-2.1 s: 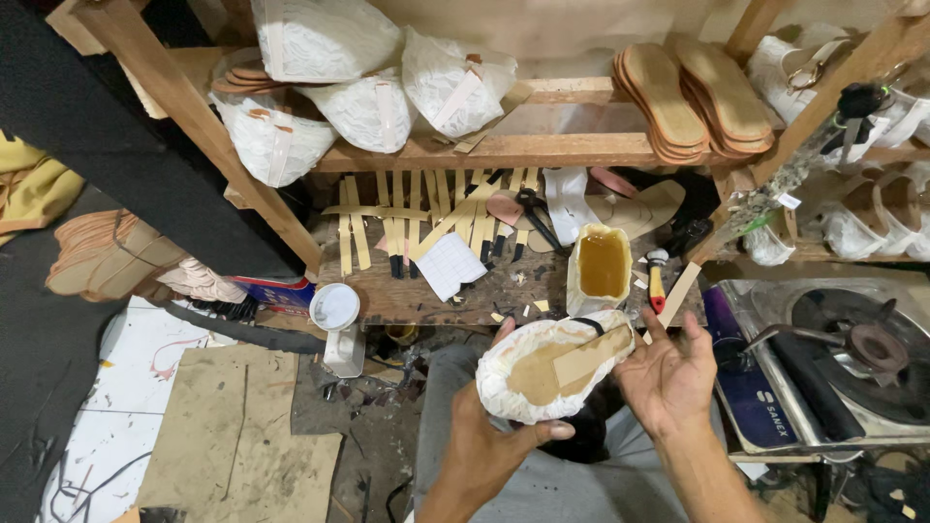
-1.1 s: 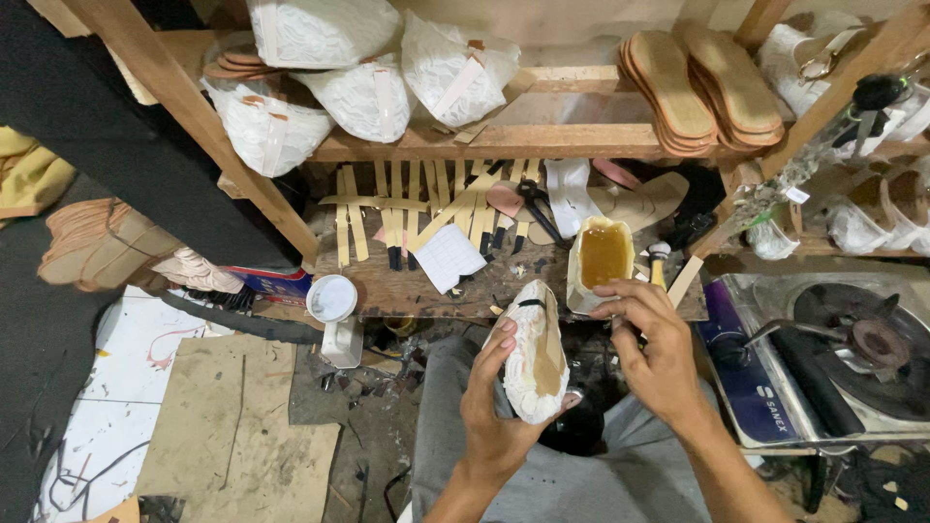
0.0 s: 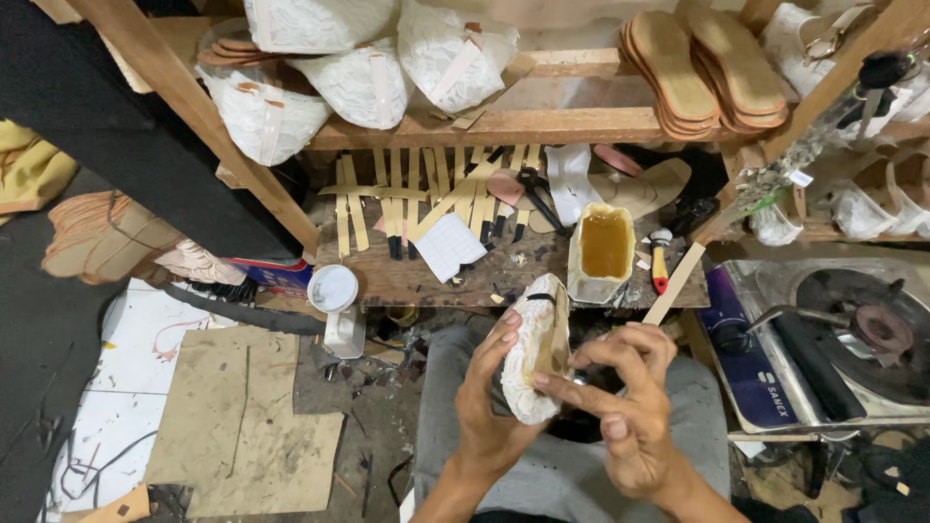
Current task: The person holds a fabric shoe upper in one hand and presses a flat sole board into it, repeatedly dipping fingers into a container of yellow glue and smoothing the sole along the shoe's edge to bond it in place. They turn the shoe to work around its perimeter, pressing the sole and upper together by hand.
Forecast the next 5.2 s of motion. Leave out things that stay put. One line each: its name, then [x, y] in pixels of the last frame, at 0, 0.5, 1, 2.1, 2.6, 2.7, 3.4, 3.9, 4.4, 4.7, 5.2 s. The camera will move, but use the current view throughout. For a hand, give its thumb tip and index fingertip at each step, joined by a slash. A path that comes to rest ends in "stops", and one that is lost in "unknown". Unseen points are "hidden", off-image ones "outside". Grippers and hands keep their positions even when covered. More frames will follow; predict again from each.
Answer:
white lace shoe with tan sole board: [535, 352] [539, 355] [542, 359] [553, 378] [557, 384] [558, 385] [550, 398] [551, 409] [551, 415] [527, 405] [524, 410]
left hand: [562, 391]/[513, 336] [569, 398]/[518, 337] [576, 407]/[520, 337] [581, 427]/[530, 334] [583, 432]/[537, 337] [577, 432]/[537, 337] [577, 441]/[543, 348] [571, 444]/[547, 354] [556, 438]/[540, 354] [469, 372]/[472, 318] [467, 376]/[503, 329]
right hand: [602, 411]/[541, 371] [590, 421]/[537, 375] [589, 415]/[542, 367] [577, 424]/[538, 377] [575, 420]/[540, 372] [574, 424]/[542, 376] [577, 423]/[542, 376] [573, 415]/[537, 370] [568, 407]/[535, 377] [595, 371]/[547, 358] [627, 283]/[600, 259]

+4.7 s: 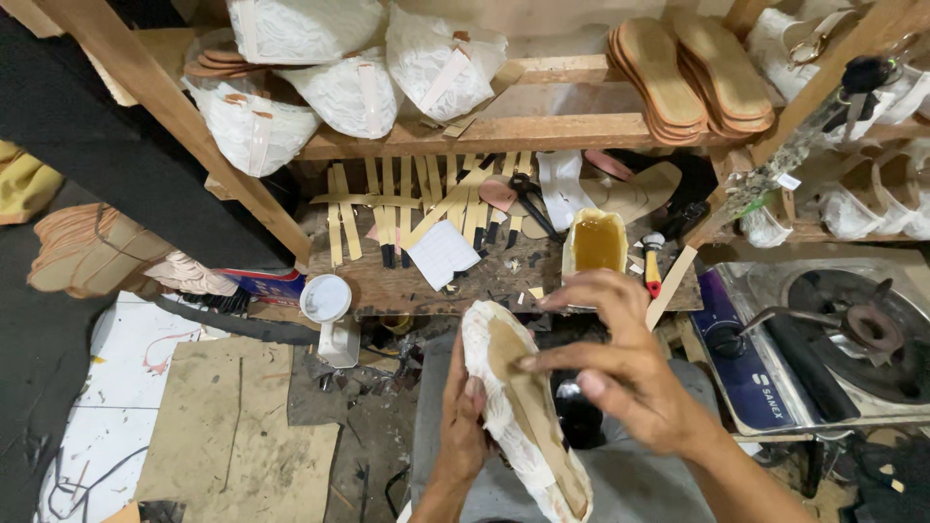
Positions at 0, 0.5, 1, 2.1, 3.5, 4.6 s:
white lace shoe with tan sole board: [523, 413] [520, 417] [533, 428] stops
left hand: [464, 381]/[466, 326] [462, 385]/[497, 336] [499, 404]/[507, 334] [496, 415]/[511, 341] [498, 403]/[520, 342] [490, 411]/[519, 347]
right hand: [589, 379]/[541, 366] [620, 287]/[593, 263] [605, 405]/[553, 352] [564, 409]/[530, 364] [571, 428]/[541, 385] [578, 384]/[546, 351]

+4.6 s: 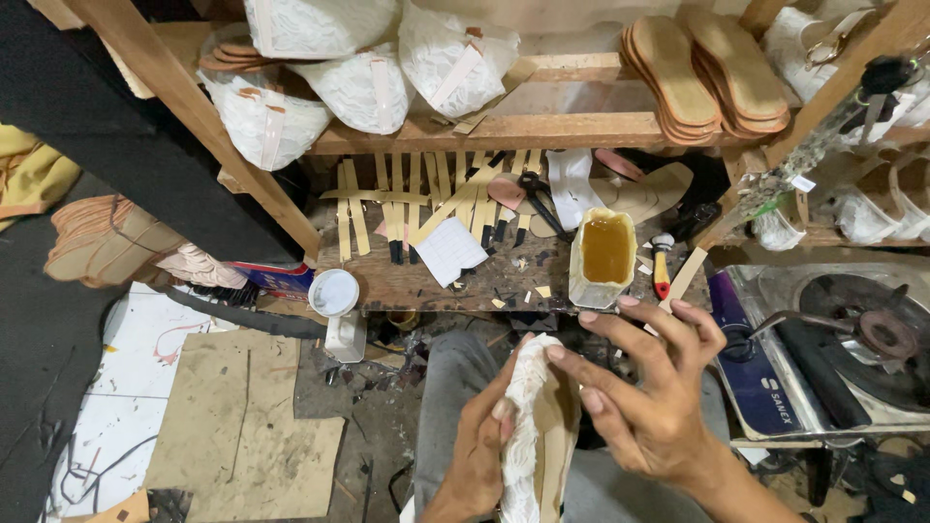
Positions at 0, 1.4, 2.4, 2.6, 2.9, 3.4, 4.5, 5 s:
white lace shoe with tan sole board: [539, 433] [515, 406] [535, 419] stops
left hand: [496, 408]/[526, 345] [480, 386]/[482, 339] [508, 430]/[512, 358] [511, 419]/[513, 356] [503, 418]/[518, 357] [504, 419]/[517, 353] [509, 425]/[521, 364] [496, 429]/[515, 358]
right hand: [585, 383]/[553, 350] [644, 293]/[621, 276] [602, 394]/[556, 345] [598, 400]/[555, 350] [587, 407]/[556, 353] [584, 428]/[555, 371] [590, 426]/[550, 381] [584, 445]/[547, 409]

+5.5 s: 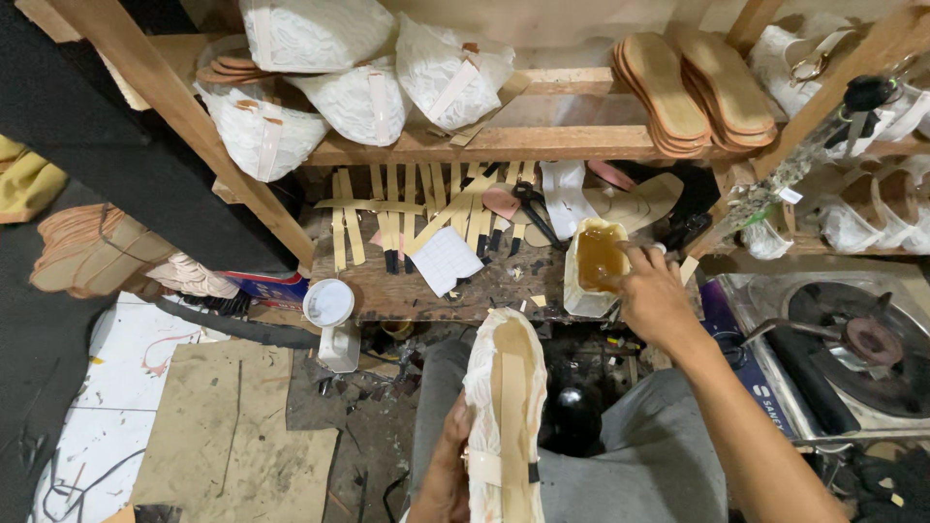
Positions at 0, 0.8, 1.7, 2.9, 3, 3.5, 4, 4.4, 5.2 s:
white lace shoe with tan sole board: [506, 427] [534, 424] [532, 427] [531, 431] [531, 430] [534, 432] [516, 428] [513, 419] [526, 420]
left hand: [463, 407]/[499, 371] [515, 457]/[509, 369] [512, 457]/[509, 371] [510, 450]/[512, 374] [508, 449]/[512, 372] [512, 457]/[522, 377] [469, 408]/[495, 376] [477, 402]/[490, 370] [499, 417]/[505, 370]
right hand: [627, 293]/[607, 274] [628, 440]/[545, 375] [587, 432]/[548, 378] [577, 455]/[547, 411] [574, 456]/[546, 415] [583, 421]/[551, 383] [628, 285]/[605, 259] [628, 309]/[606, 304] [590, 424]/[547, 376]

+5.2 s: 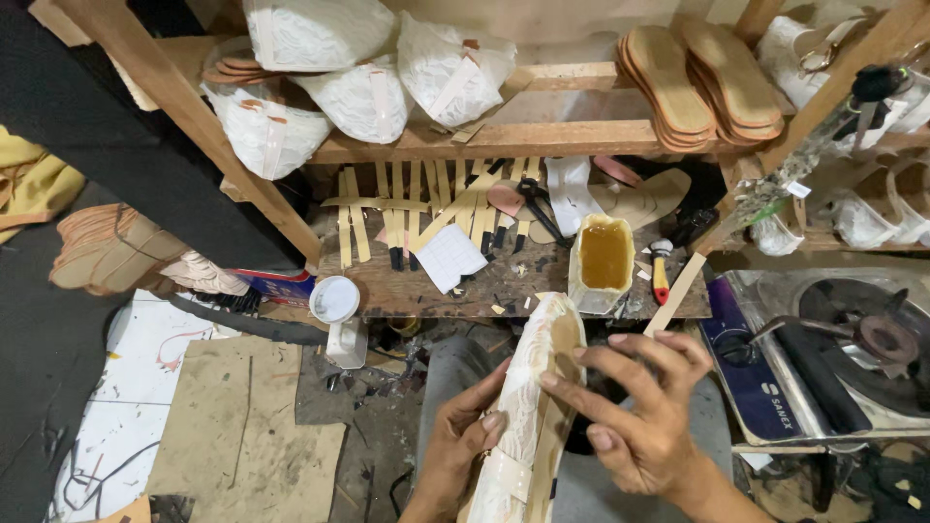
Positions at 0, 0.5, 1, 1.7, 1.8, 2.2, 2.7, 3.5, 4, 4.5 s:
white lace shoe with tan sole board: [529, 417] [530, 420] [530, 421] [530, 422] [531, 424] [532, 423] [534, 424] [541, 431] [538, 431] [491, 404]
left hand: [501, 413]/[508, 367] [497, 413]/[513, 367] [499, 408]/[511, 371] [496, 413]/[513, 370] [498, 414]/[514, 370] [496, 413]/[512, 368] [498, 412]/[516, 369] [502, 447]/[520, 386] [502, 458]/[518, 398] [433, 405]/[503, 388]
right hand: [590, 421]/[548, 372] [582, 431]/[551, 380] [573, 459]/[542, 409] [565, 500]/[538, 452] [572, 486]/[545, 440] [559, 503]/[535, 469] [537, 518]/[525, 501] [594, 417]/[568, 379] [601, 384]/[582, 354] [631, 280]/[610, 259]

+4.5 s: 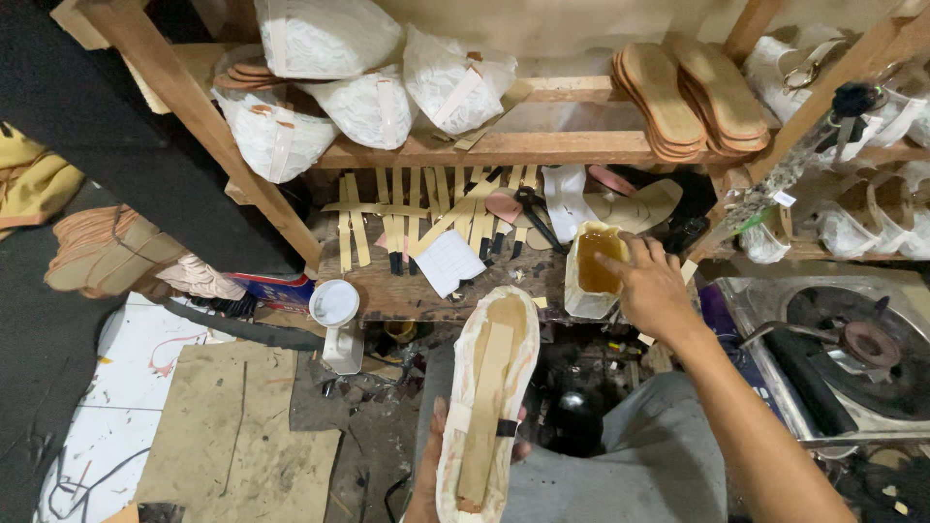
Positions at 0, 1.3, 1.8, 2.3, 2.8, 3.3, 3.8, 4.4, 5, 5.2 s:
white lace shoe with tan sole board: [488, 407] [508, 416] [495, 412] [509, 406] [506, 396] [507, 405] [509, 418] [509, 419] [499, 411] [501, 411]
left hand: [431, 408]/[500, 391] [471, 418]/[495, 375] [442, 412]/[490, 393] [460, 405]/[500, 378] [456, 388]/[493, 369] [457, 396]/[499, 370] [459, 420]/[502, 381] [459, 424]/[491, 383] [452, 404]/[491, 366] [459, 405]/[494, 370]
right hand: [625, 286]/[605, 265] [553, 386]/[515, 378] [629, 282]/[601, 251] [591, 347]/[549, 317] [567, 389]/[511, 377] [583, 367]/[520, 360] [593, 332]/[552, 322] [598, 338]/[543, 319] [581, 377]/[532, 360] [581, 381]/[519, 364]

